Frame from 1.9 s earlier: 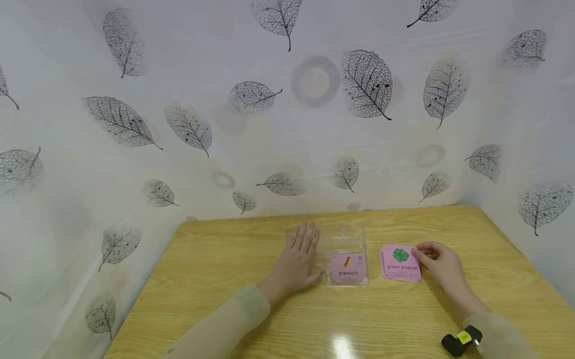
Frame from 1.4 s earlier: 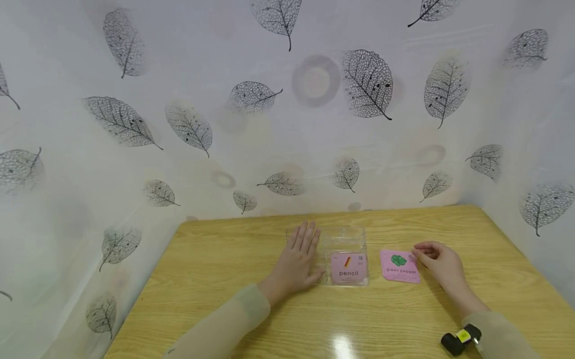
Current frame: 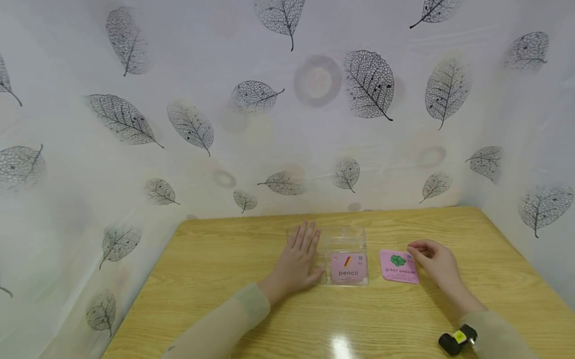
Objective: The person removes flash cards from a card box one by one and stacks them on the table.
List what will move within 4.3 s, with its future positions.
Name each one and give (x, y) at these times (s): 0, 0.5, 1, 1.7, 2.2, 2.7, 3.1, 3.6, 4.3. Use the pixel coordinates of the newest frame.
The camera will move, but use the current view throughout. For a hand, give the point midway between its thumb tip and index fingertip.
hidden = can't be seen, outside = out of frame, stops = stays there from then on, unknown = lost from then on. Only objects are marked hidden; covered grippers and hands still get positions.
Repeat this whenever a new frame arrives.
right hand: (410, 249) (405, 249) (402, 249) (396, 248) (392, 248) (387, 250) (382, 250) (377, 251) (369, 253)

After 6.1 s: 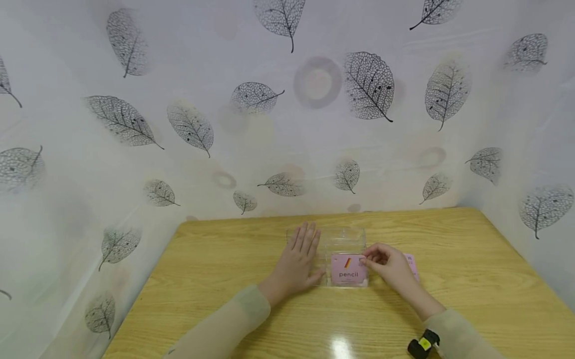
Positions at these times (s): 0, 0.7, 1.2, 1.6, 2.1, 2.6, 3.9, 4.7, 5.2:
pink pencil flash card: (349, 268) (350, 267) (350, 266) (350, 265) (351, 262) (351, 260) (359, 259) (365, 259) (369, 258)
right hand: (362, 259) (363, 258) (364, 257) (364, 256) (365, 253) (365, 251) (373, 249) (379, 248) (383, 247)

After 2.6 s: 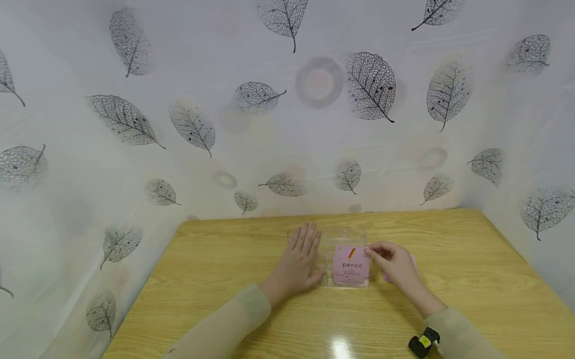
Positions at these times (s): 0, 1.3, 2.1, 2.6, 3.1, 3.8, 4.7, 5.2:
pink pencil flash card: (352, 260) (359, 259) (366, 259) (370, 259) (374, 258) (379, 257) (386, 257) (390, 257)
right hand: (366, 252) (374, 249) (380, 248) (384, 247) (388, 245) (393, 245) (400, 245) (405, 245)

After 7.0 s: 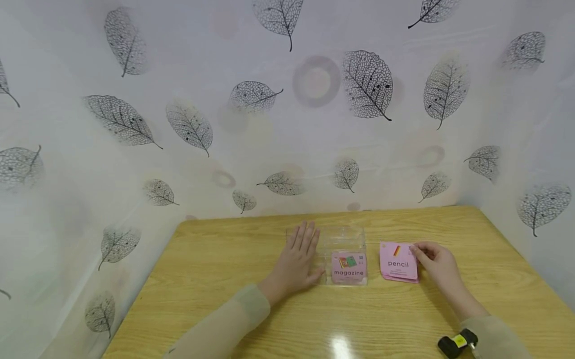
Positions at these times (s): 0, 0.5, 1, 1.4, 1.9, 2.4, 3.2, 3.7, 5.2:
right hand: (413, 249) (415, 250) (416, 250) (416, 251) (415, 249) (415, 248) (413, 247) (409, 247) (394, 247)

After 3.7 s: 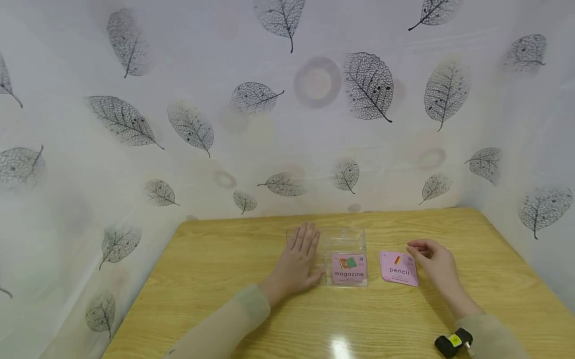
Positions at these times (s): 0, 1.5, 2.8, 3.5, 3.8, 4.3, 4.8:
right hand: (410, 248) (395, 249) (381, 252) (373, 256) (370, 257) (366, 259) (363, 255)

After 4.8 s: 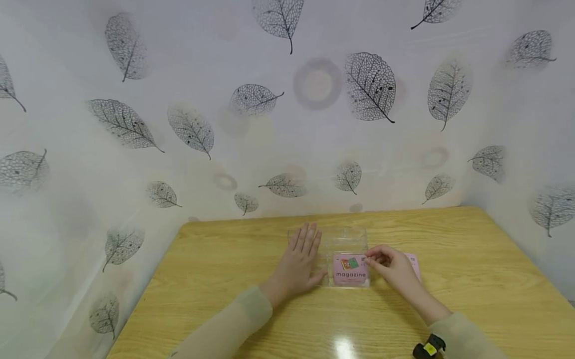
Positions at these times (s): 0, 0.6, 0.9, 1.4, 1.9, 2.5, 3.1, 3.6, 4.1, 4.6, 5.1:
pink magazine flash card: (350, 268) (350, 271) (351, 270) (351, 269) (352, 269) (351, 266) (352, 264) (353, 262) (355, 262) (359, 261) (364, 259)
right hand: (365, 259) (365, 263) (365, 262) (365, 261) (366, 261) (366, 258) (368, 255) (369, 254) (371, 253) (375, 251) (379, 248)

